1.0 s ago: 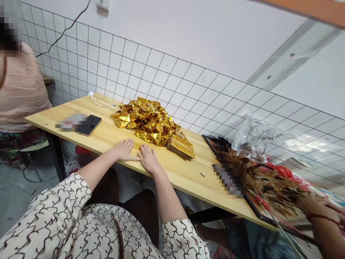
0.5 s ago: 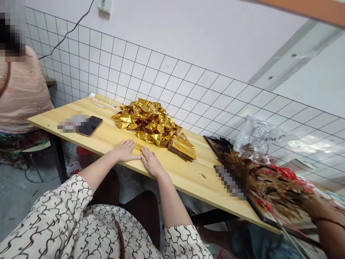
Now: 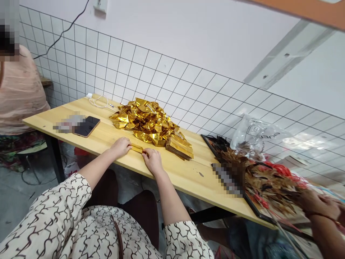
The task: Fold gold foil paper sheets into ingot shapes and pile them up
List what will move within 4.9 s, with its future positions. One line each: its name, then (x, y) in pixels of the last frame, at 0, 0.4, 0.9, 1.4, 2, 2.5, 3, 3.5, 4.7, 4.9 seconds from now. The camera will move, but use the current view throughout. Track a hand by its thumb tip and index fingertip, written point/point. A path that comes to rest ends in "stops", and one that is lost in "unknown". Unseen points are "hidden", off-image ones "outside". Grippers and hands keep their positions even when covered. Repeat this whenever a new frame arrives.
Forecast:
left hand: (132, 146)/(130, 149) (132, 148)/(133, 147) (133, 140)/(133, 140) (135, 142)/(137, 144) (141, 148)/(141, 152) (132, 140)/(135, 142) (131, 139)/(134, 139) (133, 141)/(134, 141) (129, 144)/(134, 140) (131, 144)/(134, 140)
right hand: (143, 153)/(140, 151) (145, 150)/(142, 152) (144, 145)/(143, 150) (144, 148)/(142, 151) (143, 149)/(142, 152) (147, 147)/(146, 151) (145, 147)/(143, 150) (146, 148)/(145, 147) stops

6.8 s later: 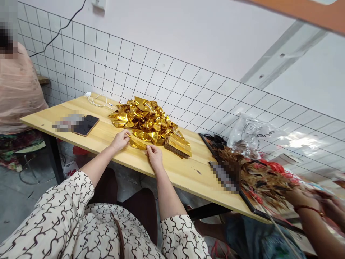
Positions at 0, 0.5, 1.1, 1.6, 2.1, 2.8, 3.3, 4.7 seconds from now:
left hand: (128, 139)/(131, 136) (131, 142)/(129, 137) (129, 140)/(130, 137) (132, 140)/(129, 138) (132, 140)/(131, 140) (130, 142)/(131, 142) (130, 142)/(131, 141) (135, 146)/(132, 143)

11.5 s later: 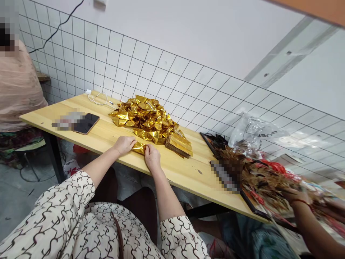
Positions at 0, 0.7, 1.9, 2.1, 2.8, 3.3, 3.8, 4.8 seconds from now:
gold foil paper sheet: (139, 147) (141, 144) (139, 142) (140, 140) hidden hidden hidden hidden
gold foil paper sheet: hidden hidden hidden hidden hidden (181, 141) (181, 142) (138, 148)
left hand: (136, 141)/(134, 144) (133, 138)/(133, 140) (131, 135)/(131, 135) (132, 135)/(132, 135) (134, 137)/(133, 136) (132, 137)/(133, 137) (133, 137)/(133, 137) (132, 137)/(131, 139)
right hand: (145, 146)/(143, 145) (148, 145)/(144, 145) (145, 146)/(142, 149) (147, 144)/(145, 147) (169, 133)/(173, 129) (171, 145)/(169, 148) (173, 145)/(173, 149) (146, 140)/(146, 141)

